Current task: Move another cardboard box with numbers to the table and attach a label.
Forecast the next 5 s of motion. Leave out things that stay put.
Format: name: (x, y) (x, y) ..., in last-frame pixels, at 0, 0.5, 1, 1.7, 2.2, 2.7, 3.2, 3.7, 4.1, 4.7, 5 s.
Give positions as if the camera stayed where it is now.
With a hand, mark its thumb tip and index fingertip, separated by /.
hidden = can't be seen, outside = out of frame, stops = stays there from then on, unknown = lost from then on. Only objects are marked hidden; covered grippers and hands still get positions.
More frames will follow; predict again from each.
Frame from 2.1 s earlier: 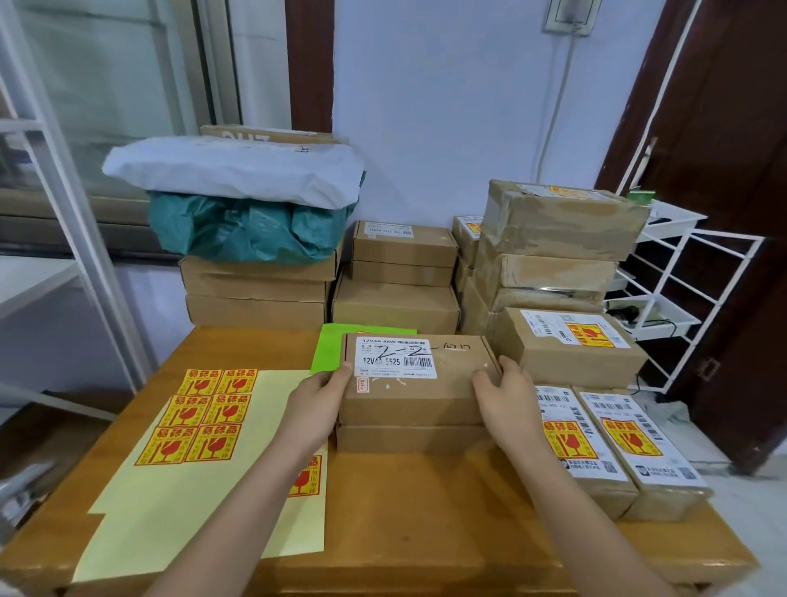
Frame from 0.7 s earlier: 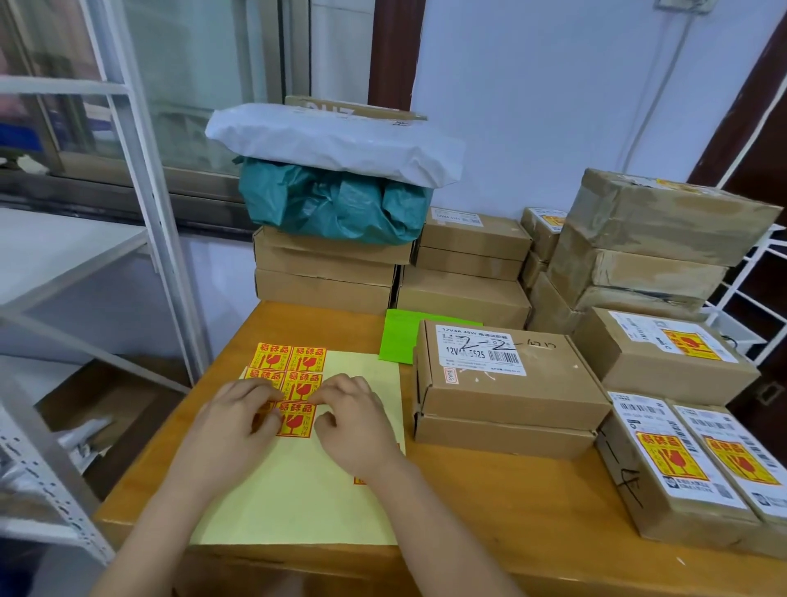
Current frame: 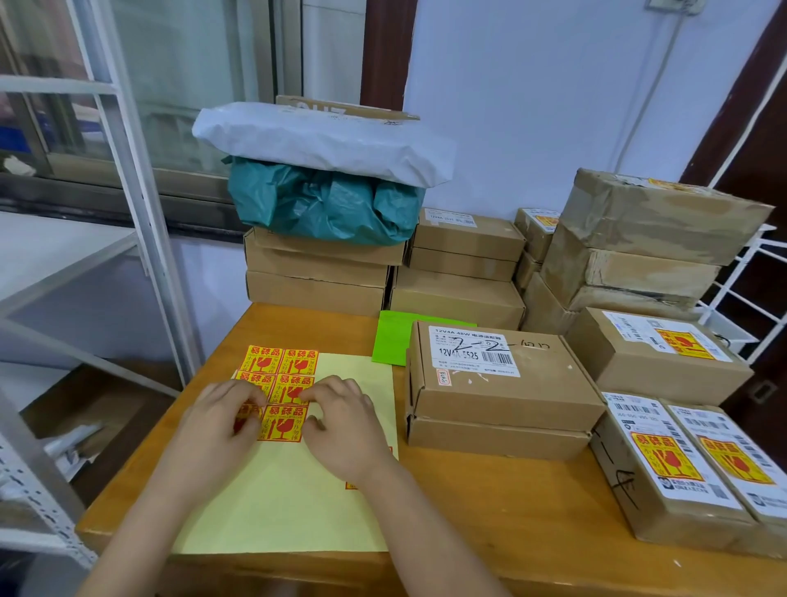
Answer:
yellow and red fragile sticker: (245, 415) (226, 412) (190, 391) (285, 390) (380, 332) (523, 333) (554, 339) (543, 349) (540, 353) stops
left hand: (252, 414)/(267, 410) (238, 404)/(242, 395) (184, 379)/(187, 364) (288, 395)/(320, 336) (350, 323)/(352, 323) (494, 317)/(498, 320) (534, 323)/(537, 325) (534, 334)/(529, 332) (529, 335)/(527, 327) (526, 340)/(528, 330) (527, 345)/(531, 331)
right hand: (306, 411)/(298, 386) (301, 414)/(290, 392) (303, 412)/(291, 392) (299, 391)/(303, 395) (387, 327)/(387, 339) (533, 327)/(525, 342) (554, 333)/(560, 351) (541, 347)/(556, 367) (540, 350)/(558, 367) stops

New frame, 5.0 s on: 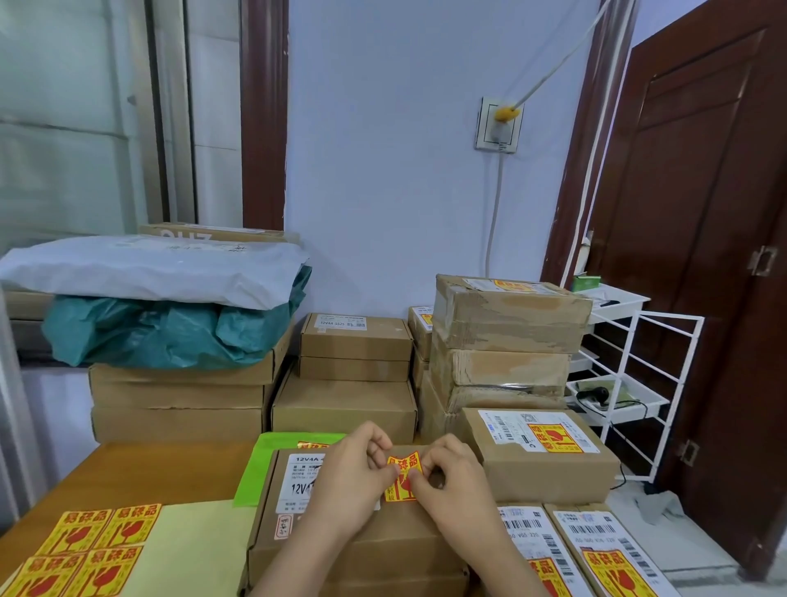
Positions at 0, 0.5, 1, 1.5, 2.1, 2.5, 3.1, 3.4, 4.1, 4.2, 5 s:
stacked pair of cardboard boxes marked 2-2: (375, 527) (375, 527) (375, 527) (375, 527) (375, 527) (375, 527) (375, 527) (375, 527) (356, 531) (357, 533) (351, 551)
yellow and red fragile sticker: (402, 478) (403, 479) (403, 478) (401, 483) (397, 483) (398, 484) (407, 495) stops
left hand: (395, 465)/(394, 450) (395, 469)/(397, 452) (398, 478)/(398, 443) (381, 469)/(395, 440) (397, 458)/(395, 433) (384, 455)/(393, 436) (358, 452)/(383, 433) (348, 442)/(360, 426) (284, 484)/(278, 471) (285, 486)/(274, 471) (258, 495)/(287, 515)
right hand: (408, 471)/(426, 486) (403, 474)/(422, 487) (404, 474)/(418, 469) (428, 472)/(413, 456) (396, 458)/(399, 441) (405, 455)/(399, 438) (434, 457)/(405, 442) (429, 462)/(407, 447) (429, 475)/(437, 435) (432, 475)/(440, 435) (441, 516)/(441, 510)

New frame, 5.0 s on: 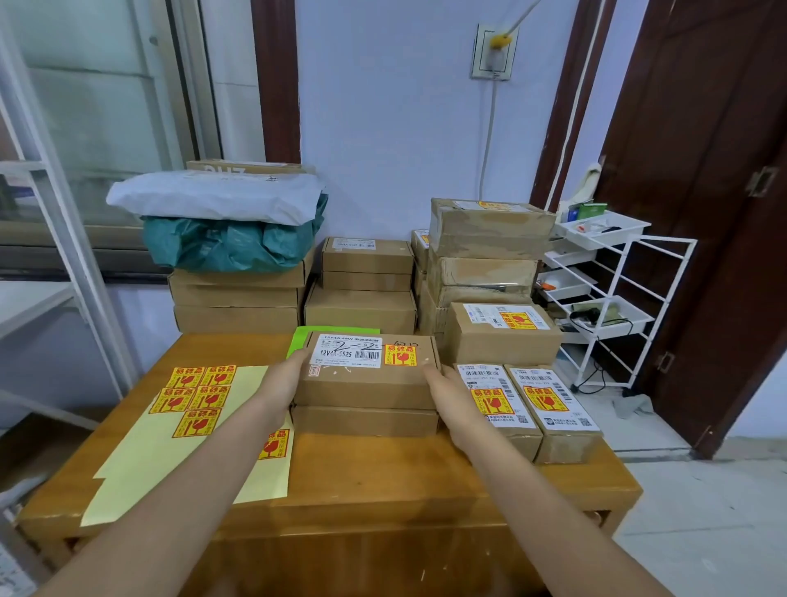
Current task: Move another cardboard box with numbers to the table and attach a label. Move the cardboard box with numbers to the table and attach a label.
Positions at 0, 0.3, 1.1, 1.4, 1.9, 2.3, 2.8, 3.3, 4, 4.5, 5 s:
stacked pair of cardboard boxes marked 2-2: (366, 382) (372, 362) (537, 364) (545, 371) (536, 370) (522, 363) stops
small cardboard box labeled 12V4A-5525: (368, 255) (368, 255) (368, 255) (368, 255) (368, 255) (368, 255) (368, 255) (368, 255) (366, 248) (365, 245) (370, 207)
left hand: (304, 346)/(324, 360) (301, 330)/(320, 337) (467, 329)/(452, 341) (481, 334)/(460, 344) (467, 339)/(456, 346) (403, 331)/(400, 338) (341, 299)/(340, 306) (344, 259)/(337, 261) (346, 249)/(332, 240) (353, 242)/(332, 239) (357, 221)/(354, 230)
right hand: (424, 357)/(427, 362) (442, 336)/(436, 337) (602, 339)/(587, 342) (600, 343)/(591, 347) (586, 343)/(590, 326) (461, 314)/(453, 316) (406, 289)/(401, 297) (390, 264)/(393, 272) (385, 257)/(401, 247) (385, 243)/(392, 238) (376, 188)/(394, 171)

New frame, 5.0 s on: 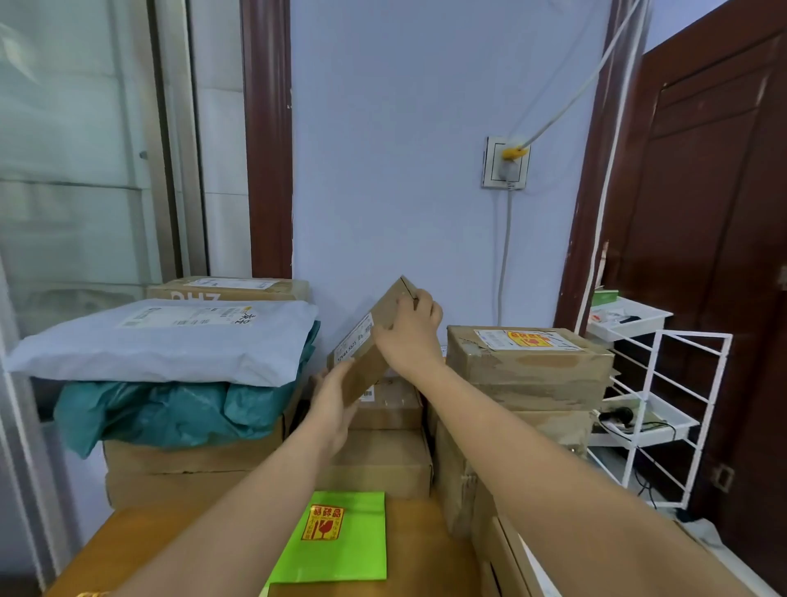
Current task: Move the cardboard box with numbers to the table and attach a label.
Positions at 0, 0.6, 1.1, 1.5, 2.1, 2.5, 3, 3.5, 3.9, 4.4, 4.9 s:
small cardboard box labeled 12V4A-5525: (373, 341) (395, 319) (419, 371) (347, 447) outside outside outside outside stops
left hand: (356, 360)/(352, 365) (355, 357)/(361, 358) (348, 377)/(356, 388) (268, 452)/(282, 450) outside outside outside outside outside outside outside
right hand: (380, 322)/(402, 297) (463, 293)/(469, 250) (548, 316)/(535, 299) (454, 391)/(456, 356) outside/(435, 556) outside/(451, 583) outside outside outside outside outside

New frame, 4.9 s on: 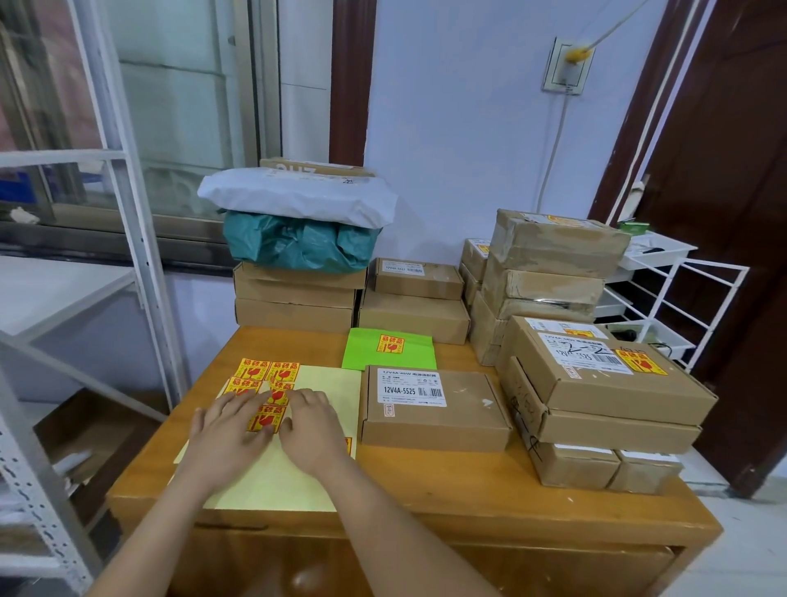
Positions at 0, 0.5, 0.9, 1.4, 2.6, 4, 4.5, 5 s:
yellow and red fragile sticker: (278, 394) (274, 396) (279, 382) (299, 376) (462, 384) (464, 394) stops
left hand: (270, 417)/(269, 384) (272, 418)/(280, 382) (274, 419)/(271, 373) (286, 441)/(293, 388) (412, 404)/(409, 382) (438, 392)/(434, 395) (425, 380)/(417, 360) (443, 388)/(420, 347)
right hand: (287, 414)/(290, 387) (284, 418)/(283, 394) (287, 417)/(292, 386) (302, 381)/(317, 364) (463, 380)/(461, 367) (446, 387)/(446, 376) (457, 388)/(458, 371) (444, 388)/(464, 364)

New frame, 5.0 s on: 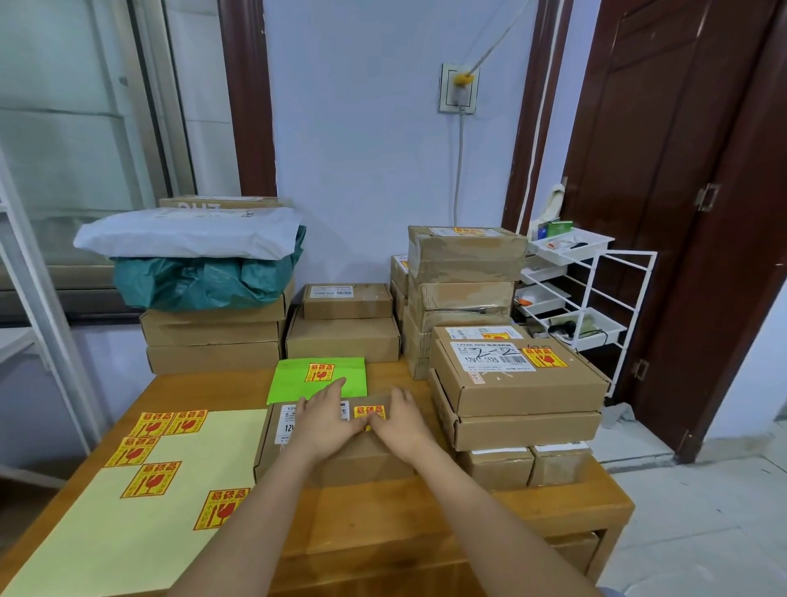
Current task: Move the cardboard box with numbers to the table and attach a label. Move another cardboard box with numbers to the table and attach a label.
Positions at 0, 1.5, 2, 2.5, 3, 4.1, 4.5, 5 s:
small cardboard box labeled 12V4A-5525: (344, 441) (344, 441) (344, 441) (335, 439) (335, 419) (331, 382) (341, 394) (341, 394)
left hand: (367, 411)/(342, 372) (363, 400)/(346, 376) (322, 412)/(338, 381) (279, 411)/(261, 403) (273, 403)/(263, 393) (288, 352)/(286, 335) (324, 314)/(317, 301) (323, 305)/(309, 283)
right hand: (369, 410)/(390, 383) (384, 405)/(390, 397) (397, 405)/(394, 385) (393, 417)/(402, 414) (387, 412)/(391, 406) (359, 350)/(365, 336) (361, 314)/(368, 303) (365, 303)/(381, 294)

